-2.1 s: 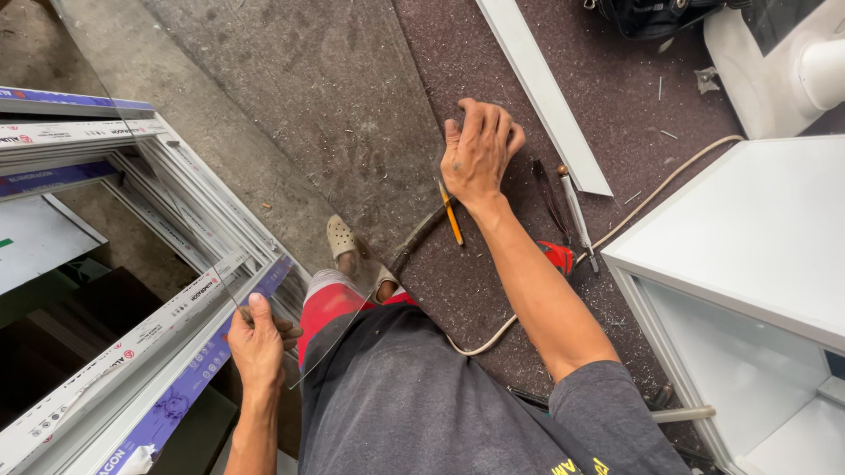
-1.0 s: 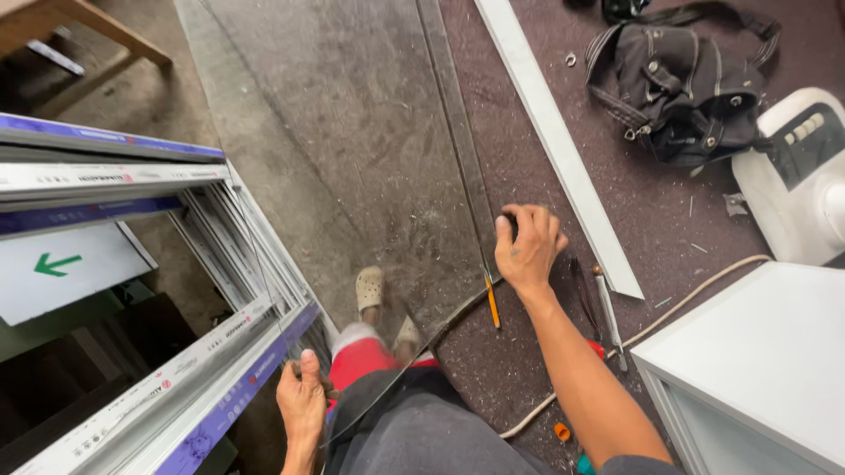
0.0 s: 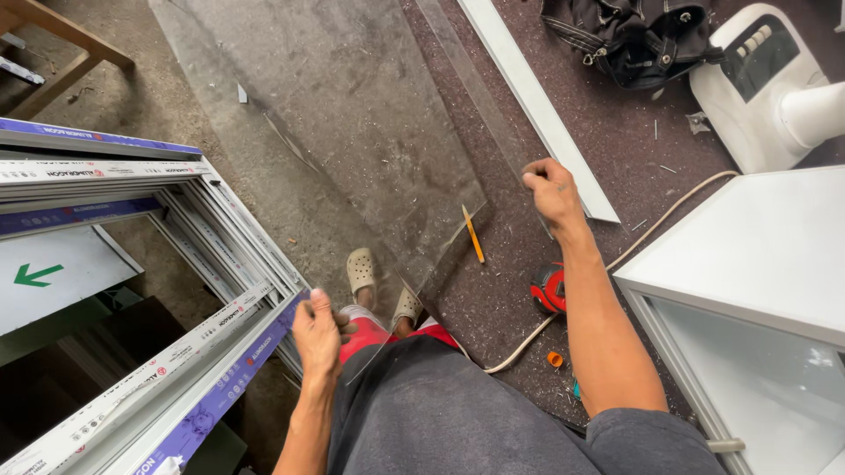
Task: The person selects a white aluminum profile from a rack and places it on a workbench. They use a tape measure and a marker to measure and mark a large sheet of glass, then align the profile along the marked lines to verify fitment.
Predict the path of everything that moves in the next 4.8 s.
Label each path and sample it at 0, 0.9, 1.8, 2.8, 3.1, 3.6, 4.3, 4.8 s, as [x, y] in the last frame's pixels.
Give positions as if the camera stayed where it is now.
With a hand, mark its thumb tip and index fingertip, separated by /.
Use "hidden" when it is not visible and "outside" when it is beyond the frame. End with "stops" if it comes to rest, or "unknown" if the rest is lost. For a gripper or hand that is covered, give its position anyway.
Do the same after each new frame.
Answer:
large glass sheet: [323, 139] [383, 117] [356, 70] [356, 70] [345, 47] [381, 53] [375, 46] [351, 63]
narrow glass strip: [486, 112] [565, 228] [283, 136] hidden hidden hidden hidden hidden
left hand: [319, 291]/[332, 309] [423, 270]/[416, 294] [338, 323]/[319, 319] [239, 278]/[255, 263] [300, 155]/[311, 164] [321, 118]/[316, 133] [278, 102]/[293, 103] [282, 126]/[293, 131]
right hand: [526, 175]/[524, 172] [600, 361]/[601, 361] [317, 173]/[328, 176] [215, 298]/[216, 290] [435, 249]/[443, 236] [532, 264]/[553, 249] [509, 237]/[523, 219] [529, 212]/[538, 194]

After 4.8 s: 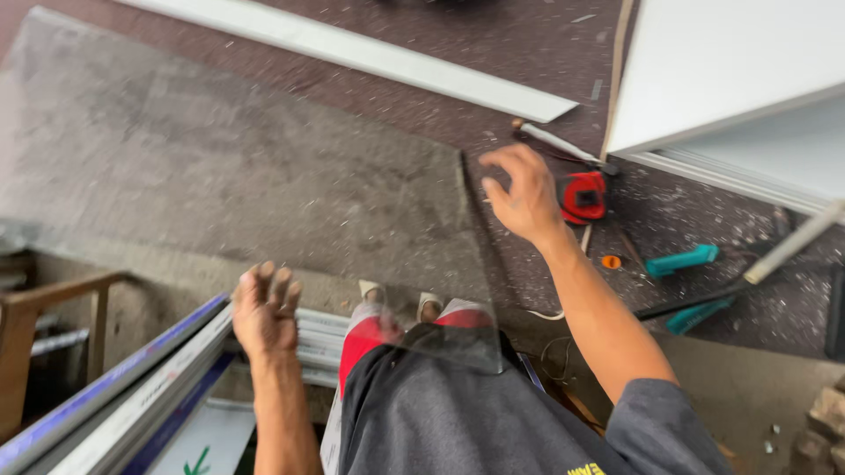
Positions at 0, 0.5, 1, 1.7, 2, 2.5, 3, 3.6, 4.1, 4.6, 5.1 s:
large glass sheet: [251, 185] [265, 260] [282, 257] [164, 239] [281, 154] [254, 165] [272, 161] [300, 156] [308, 159] [300, 144] [285, 165]
red tape measure: [582, 197] [582, 197] [582, 197] [582, 197] [582, 197] [582, 197] [582, 197] [582, 197] [582, 197] [582, 197] [613, 213]
left hand: [245, 277]/[256, 271] [288, 325]/[316, 310] [286, 318]/[315, 314] outside [64, 100]/[34, 147] [214, 82]/[170, 72] [276, 85]/[235, 69] [311, 69]/[278, 49] [286, 50]/[264, 10] [448, 201]/[469, 173] [575, 227]/[643, 191]
right hand: [487, 186]/[483, 166] [316, 171]/[324, 144] [300, 168]/[321, 157] [366, 266]/[377, 266] [306, 323]/[312, 321] [180, 282]/[187, 285] [222, 265]/[222, 274] [252, 251]/[241, 253] [246, 279]/[239, 288] [511, 299]/[522, 292] [554, 290]/[559, 283]

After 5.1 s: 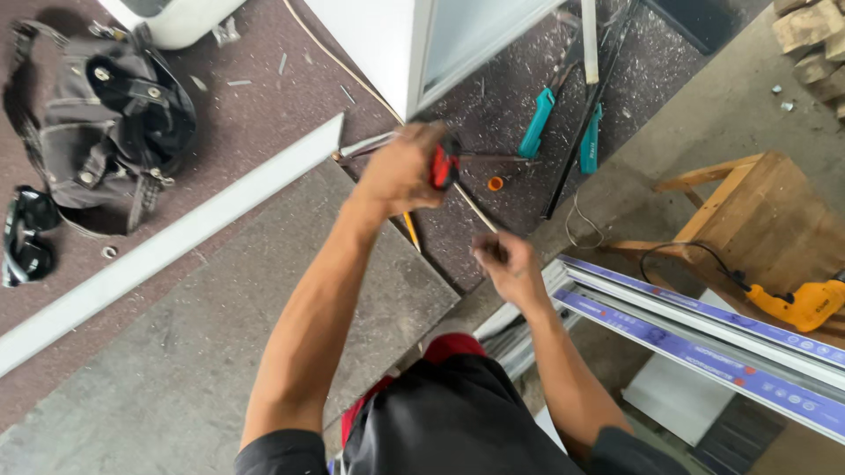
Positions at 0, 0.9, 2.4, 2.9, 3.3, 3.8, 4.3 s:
red tape measure: [441, 164] [333, 397] [70, 378] [81, 373] stops
slim silver marker pen: [502, 158] [357, 342] [324, 254] [239, 294] [236, 297] [237, 296] [247, 285]
left hand: [431, 201]/[439, 128] [348, 429]/[306, 350] [88, 369]/[97, 344] stops
right hand: [476, 248]/[473, 240] [341, 379]/[344, 354] [267, 258]/[259, 254] [178, 298]/[176, 297] [175, 300]/[174, 301] [176, 299]/[176, 300] [183, 290]/[183, 290]

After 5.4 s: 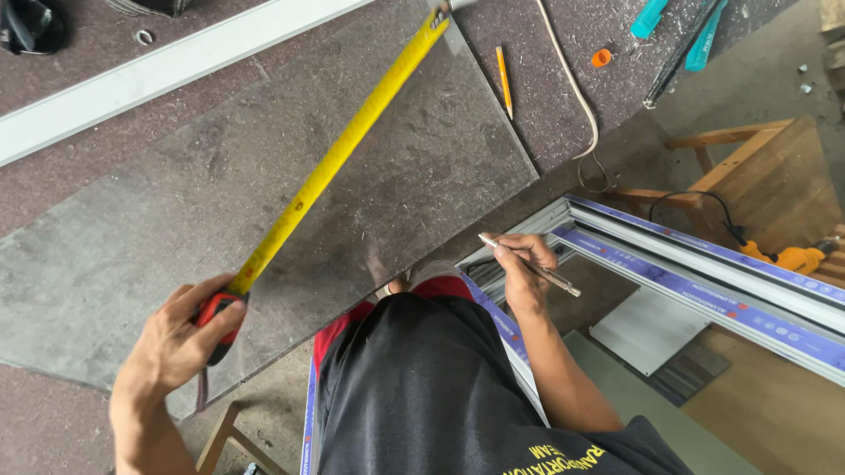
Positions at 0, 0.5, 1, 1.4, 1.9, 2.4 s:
red tape measure: [219, 321] [231, 387] [258, 370] [264, 363] [262, 355] [262, 352]
slim silver marker pen: [531, 265] [599, 220] [572, 266] [466, 302] [412, 305] [408, 306]
left hand: [234, 313]/[227, 289] [250, 377]/[254, 348] [281, 362]/[275, 338] [283, 361]/[280, 329] stops
right hand: [501, 249]/[503, 246] [571, 198]/[577, 194] [540, 247]/[545, 245] [429, 290]/[436, 289] [378, 292]/[383, 290] [375, 294]/[379, 291]

